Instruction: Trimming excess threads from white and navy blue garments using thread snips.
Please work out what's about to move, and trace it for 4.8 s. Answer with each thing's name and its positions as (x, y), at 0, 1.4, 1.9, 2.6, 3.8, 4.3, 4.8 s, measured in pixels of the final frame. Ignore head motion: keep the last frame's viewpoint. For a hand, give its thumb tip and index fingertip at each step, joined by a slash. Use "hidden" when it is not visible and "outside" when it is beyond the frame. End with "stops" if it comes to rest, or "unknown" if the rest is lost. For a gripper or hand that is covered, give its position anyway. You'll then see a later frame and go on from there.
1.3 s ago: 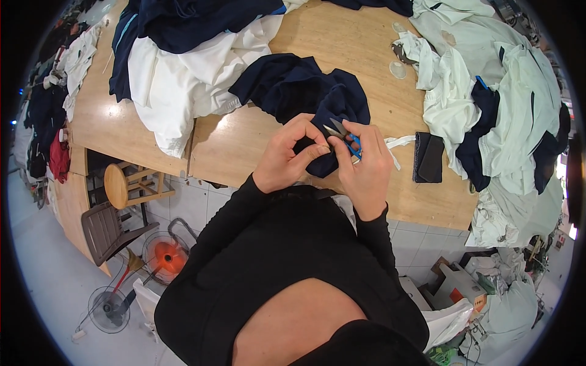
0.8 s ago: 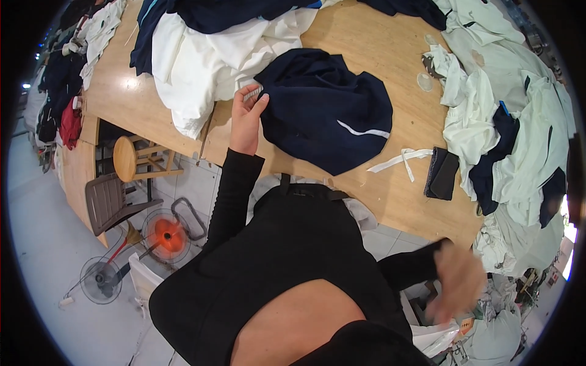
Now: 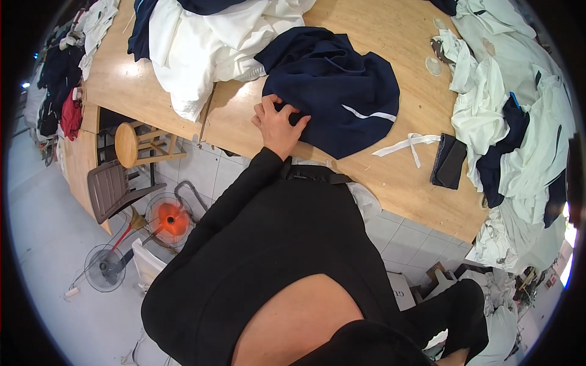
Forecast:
navy shorts with white stripe: (331, 91) (336, 90) (337, 90) (337, 91) (337, 82) stops
blue-handled thread snips: hidden hidden hidden hidden (413, 130) (384, 129) (399, 127)
left hand: (305, 118)/(297, 115) (299, 92)/(299, 84) (317, 93)/(313, 79) (316, 92)/(313, 80) (348, 160)/(362, 140) (330, 107)/(329, 83) (348, 129)/(350, 116)
right hand: outside outside outside outside (399, 113)/(390, 111) (366, 119)/(361, 116) (384, 111)/(387, 112)

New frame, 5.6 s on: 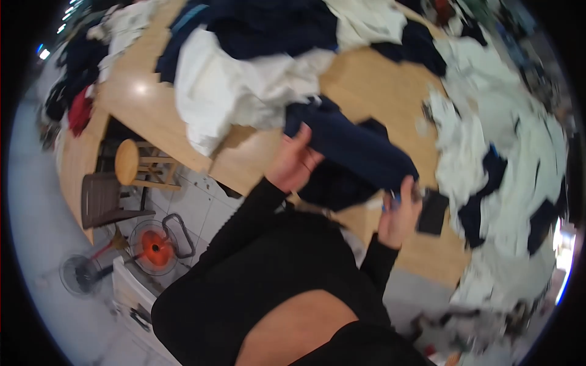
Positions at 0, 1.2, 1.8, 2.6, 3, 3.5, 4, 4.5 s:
navy shorts with white stripe: (350, 154) (337, 148) (340, 146) stops
blue-handled thread snips: (399, 196) (392, 200) (385, 193) (389, 192) (393, 193) (388, 191) (387, 191) (382, 191)
left hand: (308, 125)/(324, 118) (361, 177)/(359, 167) (359, 176)/(361, 171) (353, 168)/(349, 168) (356, 173)/(354, 176) (365, 180)/(369, 166) (359, 169)/(354, 166) (359, 167)/(355, 167)
right hand: (413, 175)/(409, 181) (390, 184)/(390, 189) (375, 183)/(372, 188) (382, 179)/(378, 190) (385, 180)/(382, 190) (379, 181)/(375, 187) (381, 179)/(378, 178) (380, 186)/(388, 173)

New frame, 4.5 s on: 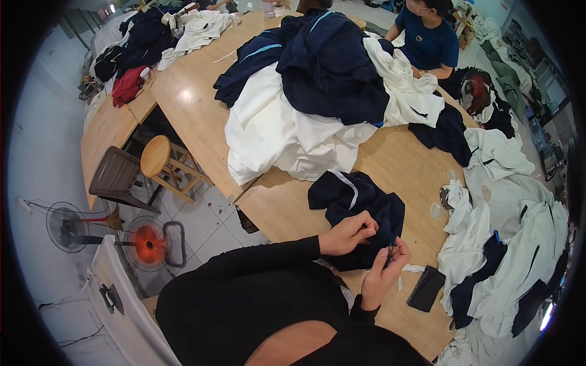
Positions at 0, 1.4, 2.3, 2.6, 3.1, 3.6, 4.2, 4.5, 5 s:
navy shorts with white stripe: (364, 209) (371, 208) (364, 210) (364, 206) (365, 209) (375, 211) (376, 216) stops
blue-handled thread snips: (389, 255) (379, 248) (380, 248) (384, 237) (397, 253) (398, 258) (393, 259) (388, 262) (411, 266)
left hand: (373, 231)/(370, 230) (366, 228)/(364, 228) (371, 235)/(368, 234) (372, 234)/(368, 232) (373, 227)/(371, 229) (378, 233)/(385, 223) (373, 234)/(374, 230) (369, 239)/(371, 235) (368, 231)/(367, 234)
right hand: (388, 250)/(398, 241) (376, 249)/(388, 245) (377, 248)/(387, 246) (381, 238)/(391, 236) (387, 243)/(392, 246) (389, 249)/(391, 251) (387, 248)/(388, 248) (382, 249)/(382, 251) (400, 261)/(408, 257)

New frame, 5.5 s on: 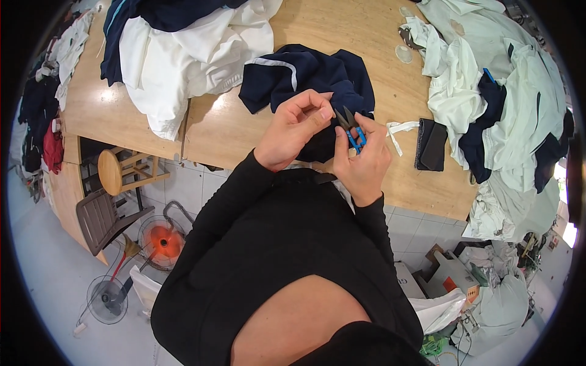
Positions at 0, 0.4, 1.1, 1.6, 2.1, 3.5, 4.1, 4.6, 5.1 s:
navy shorts with white stripe: (319, 86) (319, 86) (331, 100) (341, 111) (330, 104) (332, 97) (331, 97) (318, 111) (345, 105)
blue-handled thread snips: (353, 129) (362, 124) (407, 130) (429, 138) (359, 146) (350, 138) (356, 133) (377, 140) (430, 139)
left hand: (328, 112)/(328, 114) (339, 126)/(339, 127) (290, 95)/(283, 65) (320, 106)/(324, 104) (328, 132)/(328, 96) (325, 126)/(320, 121) (331, 134)/(325, 130) (259, 100)/(251, 91) (252, 94)/(260, 84)
right hand: (342, 128)/(359, 116) (350, 122)/(369, 114) (393, 121)/(393, 111) (425, 119)/(430, 112) (342, 131)/(346, 121) (337, 136)/(354, 128) (344, 129)/(361, 123) (367, 127)/(380, 125) (418, 116)/(421, 117)

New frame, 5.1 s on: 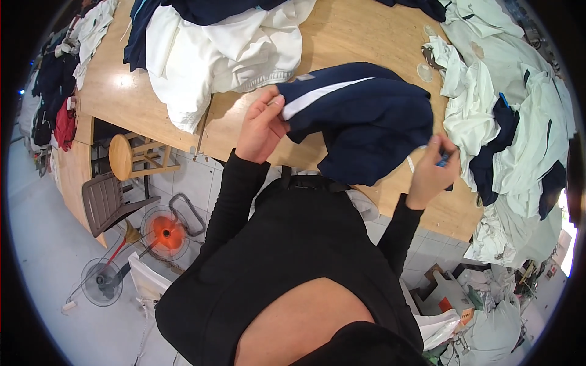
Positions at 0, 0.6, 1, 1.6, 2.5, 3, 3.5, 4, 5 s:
blue-handled thread snips: (443, 158) (385, 148) (412, 155) (416, 157) (436, 167) (378, 154) (402, 152) (392, 153) (370, 155)
left hand: (278, 96)/(286, 88) (295, 112)/(294, 104) (313, 111)/(308, 104) (273, 104)/(282, 100) (304, 90)/(359, 108) (346, 145)/(355, 126) (343, 137)/(352, 122) (338, 128)/(346, 116) (338, 132)/(348, 120)
right hand: (435, 135)/(437, 136) (368, 140)/(369, 142) (412, 137)/(409, 139) (409, 144)/(405, 143) (433, 150)/(428, 143) (363, 139)/(370, 132) (383, 138)/(386, 138) (385, 148)/(391, 141) (352, 149)/(371, 145)

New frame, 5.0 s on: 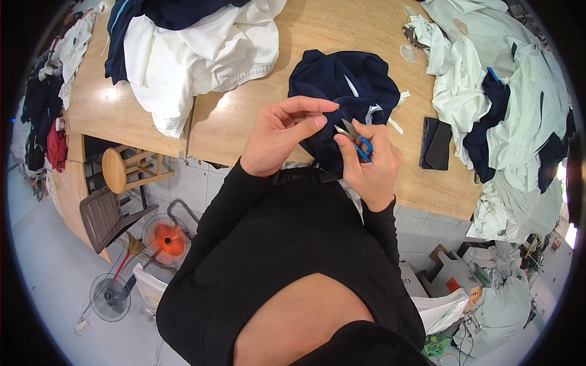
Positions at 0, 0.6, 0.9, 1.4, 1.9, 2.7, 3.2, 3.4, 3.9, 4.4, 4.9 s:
blue-handled thread snips: (357, 141) (360, 139) (362, 146) (377, 144) (356, 142) (373, 141) (354, 150) (398, 142) (384, 147) (404, 151) (377, 130)
left hand: (321, 121)/(330, 107) (324, 132)/(335, 110) (322, 132)/(335, 111) (318, 133)/(331, 106) (319, 139)/(339, 119) (315, 130)/(327, 102) (319, 131)/(331, 105) (314, 128)/(324, 102) (318, 127)/(324, 104) (308, 135)/(316, 107) (332, 119)/(328, 109)
right hand: (337, 136)/(357, 130) (340, 132)/(356, 128) (340, 134)/(355, 118) (364, 133)/(371, 129) (338, 144)/(358, 136) (346, 130)/(356, 116) (345, 126)/(344, 123) (383, 119)/(385, 122) (362, 125)/(368, 124) (404, 124)/(401, 126) (367, 118)/(369, 118)

